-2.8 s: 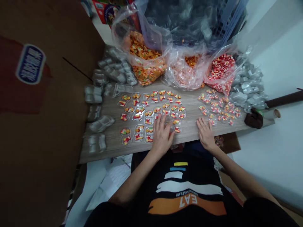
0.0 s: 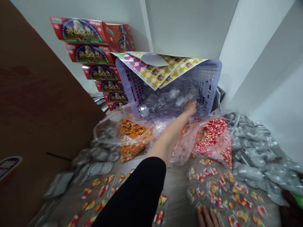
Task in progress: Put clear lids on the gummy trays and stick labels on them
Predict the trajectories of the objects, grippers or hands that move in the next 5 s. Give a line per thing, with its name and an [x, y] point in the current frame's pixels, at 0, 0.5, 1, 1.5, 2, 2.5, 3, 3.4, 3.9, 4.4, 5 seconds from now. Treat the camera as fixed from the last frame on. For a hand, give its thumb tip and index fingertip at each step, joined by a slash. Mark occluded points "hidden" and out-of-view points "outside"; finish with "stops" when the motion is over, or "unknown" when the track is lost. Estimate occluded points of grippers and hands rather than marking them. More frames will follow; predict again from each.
stack of clear plastic lids: hidden [183, 101] outside outside outside outside outside outside outside outside outside
clear tray of gummies: [163, 213] [163, 213] [163, 213] [163, 213] [163, 213] [163, 213] [164, 213] [175, 221] [177, 223] outside outside
left hand: [194, 108]/[197, 103] [181, 103]/[180, 95] outside/[156, 208] outside outside outside outside outside outside outside outside

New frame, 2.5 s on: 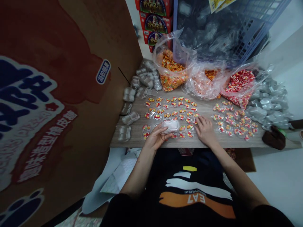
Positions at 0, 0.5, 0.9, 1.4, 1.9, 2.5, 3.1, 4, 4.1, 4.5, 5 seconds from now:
clear tray of gummies: [196, 119] [196, 119] [203, 122] [203, 124] [203, 125] [204, 125] stops
right hand: [196, 126]/[195, 118] [195, 124]/[193, 116] [202, 129]/[201, 120] [197, 131]/[199, 119] [195, 132]/[198, 119] [201, 129]/[199, 120] [201, 129]/[203, 119] [198, 129]/[201, 117] [196, 129]/[199, 117] [206, 125]/[207, 115] [201, 125]/[204, 123]

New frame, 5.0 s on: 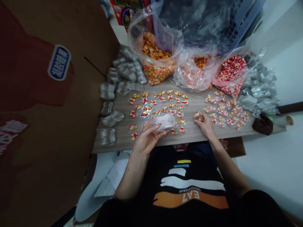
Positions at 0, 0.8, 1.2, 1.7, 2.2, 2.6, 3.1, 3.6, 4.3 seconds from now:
stack of clear plastic lids: [165, 122] [191, 133] [197, 135] [195, 129] [197, 131] [193, 130] [196, 132] [197, 133] [198, 131]
clear tray of gummies: [198, 117] [209, 123] [200, 129] [199, 123] [211, 118] [214, 111] [207, 118] [204, 124] [197, 118]
left hand: [160, 126]/[159, 118] [190, 134]/[190, 129] [196, 136]/[199, 128] [192, 129]/[192, 124] [195, 131]/[197, 124] [191, 129]/[192, 124] [195, 133]/[196, 125] [194, 132]/[198, 124] [196, 132]/[197, 123]
right hand: [194, 118]/[197, 116] [207, 121]/[207, 124] [200, 130]/[200, 132] [204, 125]/[204, 128] [214, 119]/[214, 120] [216, 112]/[218, 113] [210, 118]/[211, 116] [205, 120]/[203, 117] [204, 118]/[204, 120]

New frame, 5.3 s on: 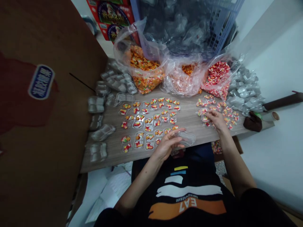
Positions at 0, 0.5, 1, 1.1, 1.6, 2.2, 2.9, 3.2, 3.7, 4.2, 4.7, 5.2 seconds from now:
stack of clear plastic lids: [186, 138] [186, 140] [187, 142] [187, 140] [178, 139] [180, 138] [173, 151] [173, 150] [172, 150] [171, 150] [171, 149] [174, 149]
left hand: [183, 138]/[184, 130] [183, 140]/[185, 132] [184, 142]/[185, 134] [184, 141]/[185, 132] [180, 138]/[177, 133] [182, 136]/[178, 131] [174, 150]/[171, 147] [173, 149]/[172, 146] [172, 148]/[170, 145] [171, 148]/[170, 145] [171, 148]/[169, 145] [175, 146]/[172, 143]
right hand: [205, 114]/[206, 113] [205, 112]/[206, 112] [208, 111]/[208, 109] [210, 111]/[210, 108] [180, 132]/[181, 132] [184, 130]/[183, 135] [179, 130]/[182, 128] [178, 128]/[179, 127] [178, 134]/[172, 128] [177, 138]/[172, 130] [181, 140]/[174, 132] [181, 140]/[181, 127]

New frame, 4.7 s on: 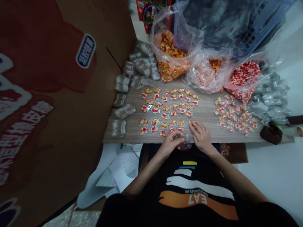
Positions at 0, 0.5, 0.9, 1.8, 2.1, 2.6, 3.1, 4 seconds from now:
stack of clear plastic lids: [185, 140] [188, 141] [190, 138] [190, 136] [189, 134] [183, 135] [184, 132] [199, 130]
clear tray of gummies: [194, 126] hidden hidden hidden [220, 136] [222, 125] hidden hidden
clear tray of gummies: [195, 100] [195, 100] [195, 100] [195, 100] [195, 100] [195, 100] [194, 96] [209, 120]
left hand: [185, 139]/[183, 136] [190, 138]/[186, 135] [192, 136]/[187, 133] [192, 135]/[186, 132] [190, 133]/[184, 129] [183, 133]/[178, 130] [185, 129]/[181, 127] [204, 125]/[197, 124]
right hand: [193, 134]/[188, 125] [193, 134]/[196, 122] [194, 135]/[197, 122] [200, 145]/[204, 132] [221, 141]/[217, 130] [215, 127]/[220, 120] [192, 98]/[190, 93] [204, 125]/[205, 122]

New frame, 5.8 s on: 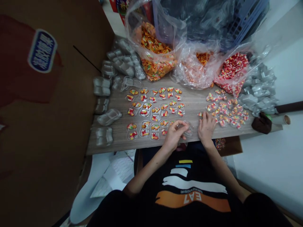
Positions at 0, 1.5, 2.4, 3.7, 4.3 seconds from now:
stack of clear plastic lids: [187, 131] [179, 133] [188, 126] hidden hidden
clear tray of gummies: [201, 117] [201, 104] stops
clear tray of gummies: [181, 109] [181, 110] [192, 116] [191, 114] [193, 116]
left hand: [190, 126]/[186, 127] [181, 128]/[176, 129] [194, 127]/[191, 125] [191, 131]/[195, 119] [188, 134]/[194, 124]
right hand: [200, 120]/[203, 111] [176, 114]/[182, 101] [193, 126]/[190, 116] [196, 111]/[192, 109] [193, 120]/[192, 111]

